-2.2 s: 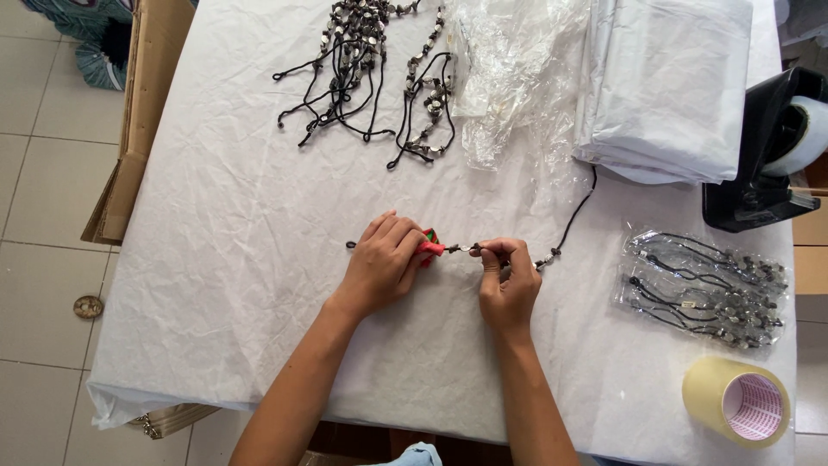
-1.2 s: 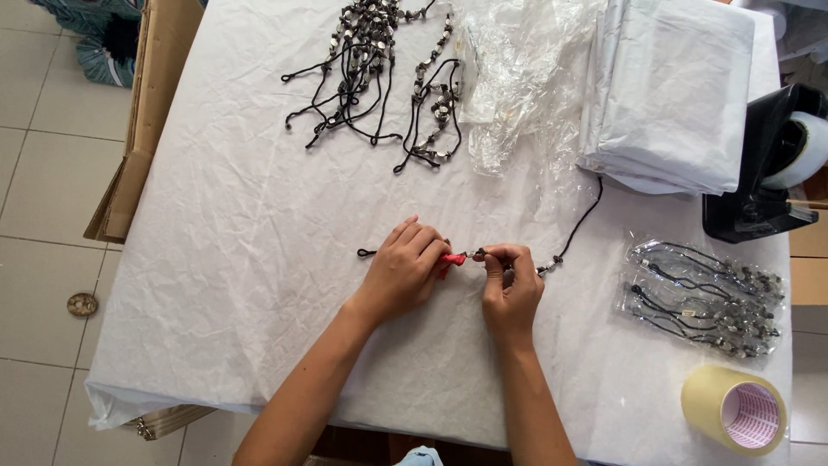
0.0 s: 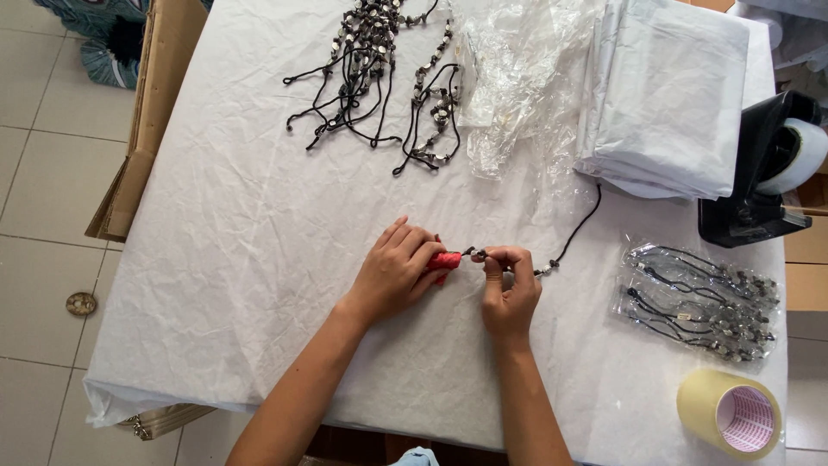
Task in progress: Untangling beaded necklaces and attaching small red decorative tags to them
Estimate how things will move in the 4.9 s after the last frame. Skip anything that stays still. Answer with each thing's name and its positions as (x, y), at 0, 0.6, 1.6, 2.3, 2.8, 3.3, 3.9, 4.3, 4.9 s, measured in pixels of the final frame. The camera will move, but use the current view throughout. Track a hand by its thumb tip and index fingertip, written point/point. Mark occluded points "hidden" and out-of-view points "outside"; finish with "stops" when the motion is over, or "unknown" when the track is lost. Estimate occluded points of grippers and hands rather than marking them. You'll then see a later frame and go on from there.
black cord beaded necklace: (507, 268) (507, 267) (518, 264) (526, 262) (474, 266) (449, 265) (417, 257) (392, 241) (407, 261)
small red patterned cloth: (444, 260) (442, 258) (377, 233) (369, 229) (364, 228) (460, 258) (452, 278) (443, 269) (456, 276)
left hand: (444, 273)/(440, 251) (442, 259)/(439, 253) (389, 234)/(381, 230) (382, 226)/(381, 225) (381, 214)/(378, 238) (431, 271)/(437, 231) (401, 253)/(403, 250) (379, 240)/(380, 235) (394, 259)/(394, 259)
right hand: (489, 252)/(488, 259) (488, 253)/(488, 256) (504, 245)/(505, 250) (518, 244)/(519, 246) (454, 261)/(450, 254) (487, 257)/(484, 250) (468, 275)/(460, 274) (436, 270)/(446, 256) (469, 270)/(462, 269)

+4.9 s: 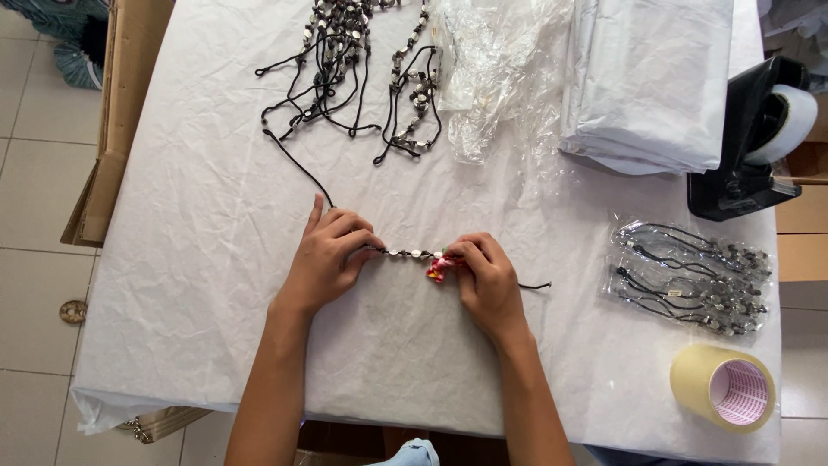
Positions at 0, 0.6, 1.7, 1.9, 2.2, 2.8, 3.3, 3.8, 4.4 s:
black cord beaded necklace: (392, 252) (382, 247) (372, 255) (363, 289) (316, 290) (182, 274) (185, 264) stops
small red patterned cloth: (441, 265) (513, 279) (512, 281) (505, 285) (470, 215) (231, 115) (231, 136) (330, 178) (372, 211)
left hand: (378, 252)/(378, 251) (365, 249)/(362, 240) (320, 278)/(314, 267) (281, 290)/(290, 283) (249, 334)/(254, 323) (143, 384)/(150, 374) (103, 430)/(103, 414) (248, 440)/(248, 434) (286, 461)/(290, 428)
right hand: (455, 258)/(446, 258) (523, 274)/(524, 274) (527, 284)/(525, 280) (521, 283)/(517, 286) (481, 210)/(479, 212) (252, 103)/(229, 113) (248, 130)/(221, 128) (336, 171)/(313, 168) (375, 205)/(358, 200)

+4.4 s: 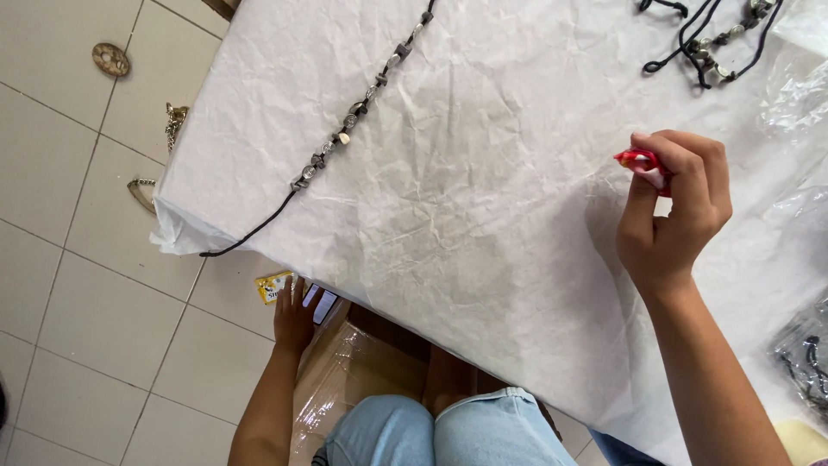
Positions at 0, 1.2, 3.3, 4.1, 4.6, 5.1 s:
small red patterned cloth: (646, 167) (776, 111) hidden hidden outside (816, 381)
black cord beaded necklace: hidden hidden hidden outside (637, 247) (652, 252)
left hand: (308, 312)/(321, 288) (316, 319)/(319, 308) (379, 359)/(361, 372) (700, 311)/(729, 324) (554, 202)/(552, 203) (586, 200)/(595, 171)
right hand: (653, 160)/(637, 142) (779, 103)/(772, 80) unknown

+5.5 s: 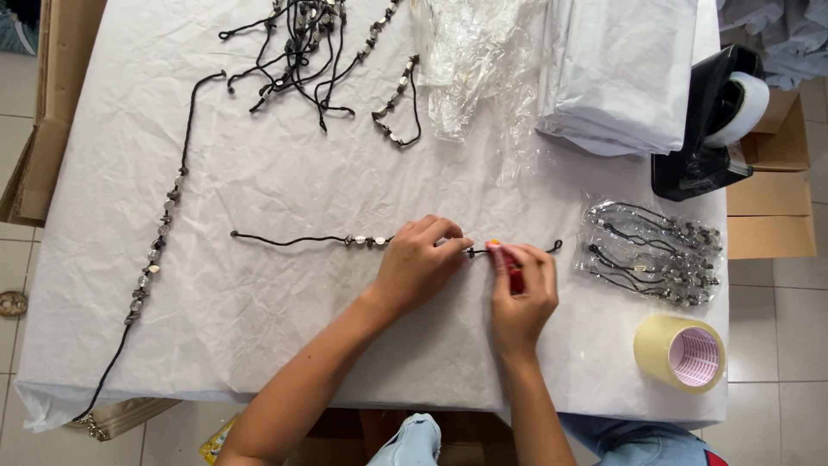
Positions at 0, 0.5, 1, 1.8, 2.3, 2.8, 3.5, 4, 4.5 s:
small red patterned cloth: (507, 265) (485, 248) (530, 253) (488, 260) (545, 271) (570, 274) (493, 242) (496, 265) (556, 244)
left hand: (460, 257)/(465, 248) (455, 252)/(456, 255) (450, 254)/(452, 257) (460, 251)/(460, 253) (459, 247)/(459, 250) (457, 246)/(458, 250) (459, 244)/(460, 247) (456, 247)/(459, 248) (454, 222)/(466, 219)
right hand: (498, 252)/(504, 245) (488, 270)/(476, 253) (531, 265)/(521, 250) (478, 255)/(481, 256) (533, 267)/(539, 267) (564, 267)/(572, 259) (499, 257)/(500, 235) (504, 266)/(494, 253) (548, 235)/(558, 237)

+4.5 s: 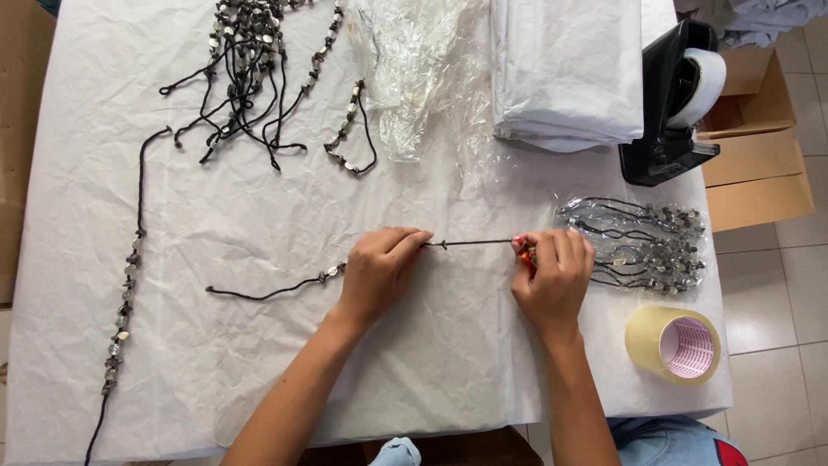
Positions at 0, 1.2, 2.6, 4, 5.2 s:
small red patterned cloth: (524, 251) (448, 250) (559, 249) (453, 249) (440, 253)
left hand: (416, 244)/(428, 239) (412, 235)/(414, 231) (407, 236)/(411, 234) (411, 235)/(412, 233) (420, 245)/(418, 246)
right hand: (515, 243)/(525, 243) (462, 253)/(447, 229) (562, 250)/(558, 245) (451, 241)/(448, 221) (437, 250)/(437, 248)

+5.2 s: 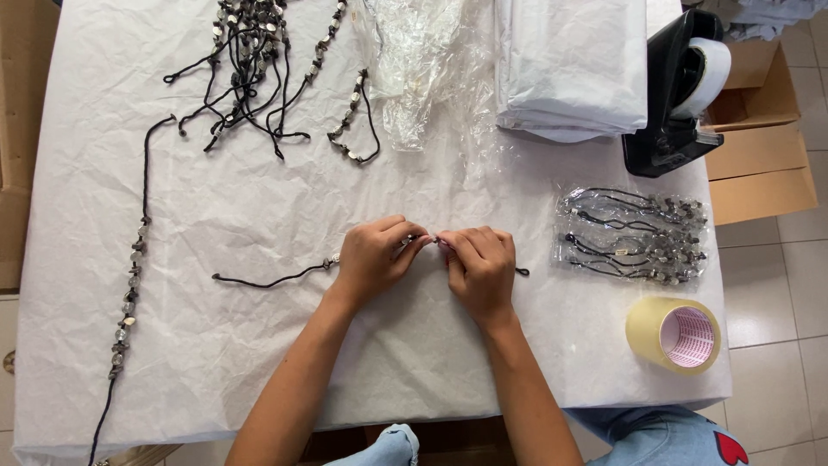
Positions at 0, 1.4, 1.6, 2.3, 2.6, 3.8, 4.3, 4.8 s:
small red patterned cloth: (442, 243) (521, 234) (455, 236) (455, 238) (499, 239) (540, 239) (483, 235) (452, 243)
left hand: (423, 236)/(421, 236) (410, 222)/(409, 222) (419, 231)/(418, 231) (421, 233)/(420, 234) (412, 227)/(412, 228) (413, 228)/(412, 229) (421, 237)/(424, 227) (423, 243)/(425, 234)
right hand: (440, 240)/(440, 239) (522, 232)/(540, 212) (459, 239)/(463, 219) (451, 235)/(461, 238) (487, 229)/(496, 238) (544, 232)/(534, 236) (477, 235)/(488, 214) (444, 240)/(451, 236)

